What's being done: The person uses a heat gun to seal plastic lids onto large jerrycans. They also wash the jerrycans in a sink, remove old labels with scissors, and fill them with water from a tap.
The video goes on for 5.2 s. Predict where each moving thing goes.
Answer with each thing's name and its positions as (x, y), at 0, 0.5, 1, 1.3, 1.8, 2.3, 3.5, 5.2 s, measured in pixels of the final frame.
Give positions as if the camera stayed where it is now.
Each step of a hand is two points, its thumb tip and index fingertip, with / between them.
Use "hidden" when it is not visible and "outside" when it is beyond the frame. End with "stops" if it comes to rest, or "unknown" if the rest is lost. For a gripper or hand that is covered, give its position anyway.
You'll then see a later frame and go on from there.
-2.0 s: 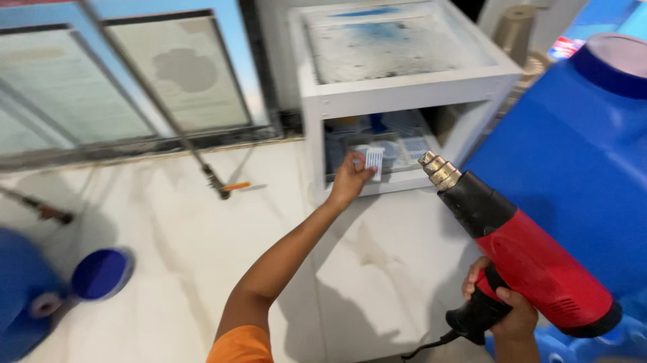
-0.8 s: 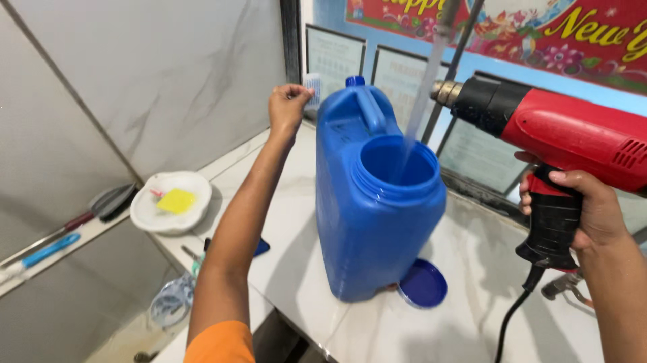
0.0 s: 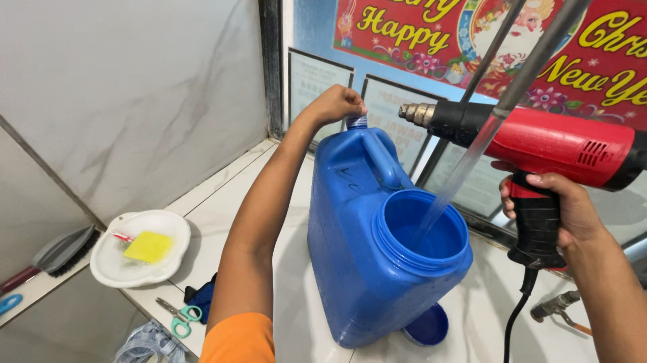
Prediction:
red and black heat gun: (536, 146) (525, 141) (503, 132) (497, 121) (491, 117) (493, 112) hidden hidden
left hand: (369, 110)/(366, 110) (364, 121)/(360, 108) (351, 122)/(346, 100) (351, 123)/(342, 97) (341, 116)/(334, 94) (309, 106)/(301, 80) outside outside
right hand: (531, 179)/(497, 168) (520, 174)/(493, 179) (497, 168)/(481, 169) (491, 153)/(480, 157) (489, 149)/(479, 152) (489, 141)/(474, 144) outside outside

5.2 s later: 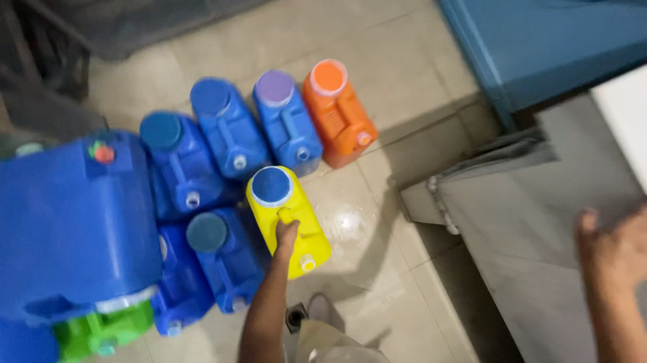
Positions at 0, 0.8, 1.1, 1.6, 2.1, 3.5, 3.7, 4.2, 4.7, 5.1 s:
yellow jerrycan: (289, 224) hidden outside outside outside outside outside outside outside outside
large blue screw lid: (271, 185) hidden outside outside outside outside outside outside outside outside
large old plastic seal band: (273, 203) hidden outside outside outside outside hidden hidden hidden hidden
small old plastic seal: (307, 263) outside outside outside outside hidden outside outside outside outside
right hand: (576, 217)/(639, 203) outside outside outside outside outside outside outside outside outside

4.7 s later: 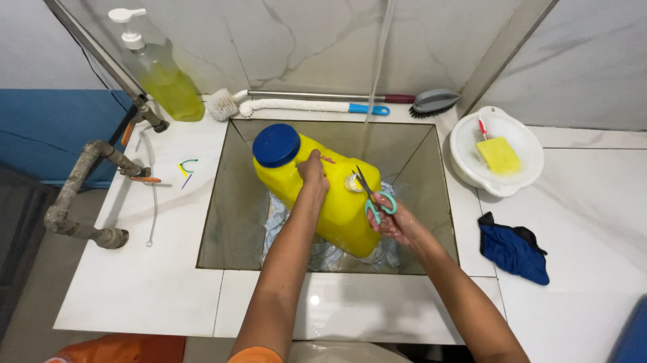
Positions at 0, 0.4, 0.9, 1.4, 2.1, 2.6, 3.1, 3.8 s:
yellow jerrycan: (321, 197) (327, 196) (331, 199) (326, 196) (319, 196) (323, 200) (328, 197) (323, 213)
large blue screw lid: (276, 145) (287, 146) (289, 147) (278, 152) (268, 158) (278, 159) (279, 153) (332, 163)
teal-handled scissors: (374, 198) (376, 185) (393, 183) (388, 180) (375, 184) (358, 174) (420, 180) (473, 234)
small old plastic seal: (354, 184) (366, 195) (373, 197) (367, 183) (358, 178) hidden hidden hidden
left hand: (318, 149)/(320, 152) (331, 158)/(334, 162) (334, 158)/(338, 164) (325, 153)/(328, 158) (313, 152)/(317, 155) (325, 154)/(332, 159) (326, 156)/(331, 161) (304, 202)/(300, 178)
right hand: (376, 198)/(370, 220) (376, 191)/(381, 177) (388, 185)/(391, 180) (380, 183)/(384, 178) (375, 191)/(379, 182) (358, 179)/(358, 164) (423, 187)/(433, 181) (480, 237)/(483, 235)

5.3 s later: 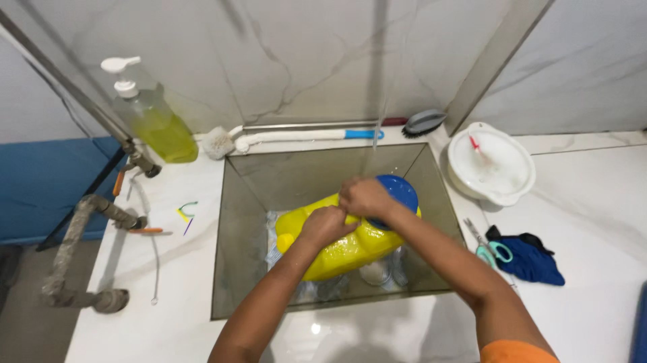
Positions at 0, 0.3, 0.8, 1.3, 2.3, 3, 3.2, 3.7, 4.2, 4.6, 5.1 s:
yellow jerrycan: (339, 237) (326, 235) (311, 231) (302, 243) (305, 247) (322, 238) (309, 231) (319, 236) (315, 233) (321, 231) (328, 223)
large blue screw lid: (396, 197) (340, 183) (273, 181) (249, 200) (259, 200) (315, 247) (281, 265) (287, 277) (263, 270) (295, 276) (289, 253)
yellow sponge: hidden (356, 157) (304, 244) (327, 268) (332, 186) (332, 184) (332, 184) (305, 185) (336, 190) (356, 194) (473, 146)
left hand: (357, 228)/(338, 224) (325, 217)/(307, 213) (278, 209)/(261, 213) (257, 228)/(244, 239) (261, 232)/(249, 244) (288, 210)/(286, 208) (295, 210)/(274, 181) (305, 212)/(290, 191) (302, 213)/(290, 195) (307, 205)/(291, 191) (321, 193)/(308, 177)
right hand: (345, 198)/(351, 195) (364, 157)/(361, 155) (310, 259)/(302, 243) (326, 259)/(320, 253) (334, 187)/(337, 182) (351, 227)/(348, 235) (327, 196)/(330, 186) (312, 176)/(314, 178) (356, 206)/(356, 206) (351, 197)/(343, 203) (464, 164)/(471, 148)

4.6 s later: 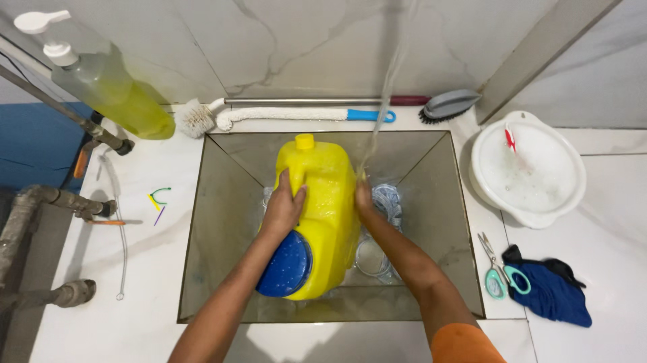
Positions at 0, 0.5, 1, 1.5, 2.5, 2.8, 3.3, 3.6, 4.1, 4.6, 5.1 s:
yellow jerrycan: (315, 217) (325, 208) (333, 208) (345, 209) (325, 209) (353, 198) (370, 210) (365, 206) (360, 208) (362, 216) (361, 210)
large blue screw lid: (283, 264) (279, 241) (272, 221) (366, 223) (344, 146) (406, 166) (448, 190) (435, 175) (428, 171) (426, 197) (425, 194)
yellow sponge: (361, 175) (511, 135) (532, 173) stops
left hand: (301, 187)/(286, 169) (319, 174)/(306, 155) (341, 182)/(336, 158) (358, 150)/(348, 143) (323, 181)/(305, 163) (370, 165)/(365, 159) (403, 180)/(400, 171) (386, 173)/(376, 147) (379, 191)/(374, 177) (372, 199)/(366, 186) (371, 192)/(365, 181)
right hand: (357, 177)/(348, 181) (494, 152)/(507, 134) (368, 125)/(362, 136) (369, 116)/(364, 126) (372, 117)/(367, 129) (371, 110)/(359, 117) (322, 170)/(331, 161) (342, 122)/(342, 128) (392, 156)/(418, 136) (392, 188)/(405, 165) (394, 203)/(407, 158)

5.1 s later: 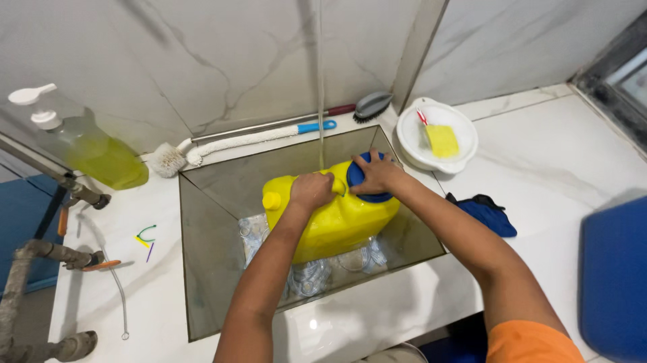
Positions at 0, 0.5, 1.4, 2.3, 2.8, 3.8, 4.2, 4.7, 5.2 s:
yellow jerrycan: (329, 210) (314, 219) (309, 223) (324, 215) (310, 211) (313, 211) (302, 215) (313, 214) (308, 211)
large blue screw lid: (373, 176) (342, 223) (345, 147) (302, 139) (300, 145) (495, 188) stops
left hand: (332, 192)/(325, 185) (304, 195)/(311, 186) (295, 202)/(297, 192) (339, 197)/(322, 185) (315, 172)/(307, 155) (309, 186)/(293, 179) (288, 191)/(271, 189) (309, 189)/(302, 177) (300, 193)/(296, 177)
right hand: (353, 195)/(354, 157) (359, 251)/(316, 235) (342, 139)/(332, 117) (313, 140)/(317, 119) (301, 135)/(301, 118) (417, 138)/(415, 143) (313, 142)/(313, 148) (311, 154)/(309, 151) (401, 173)/(401, 168)

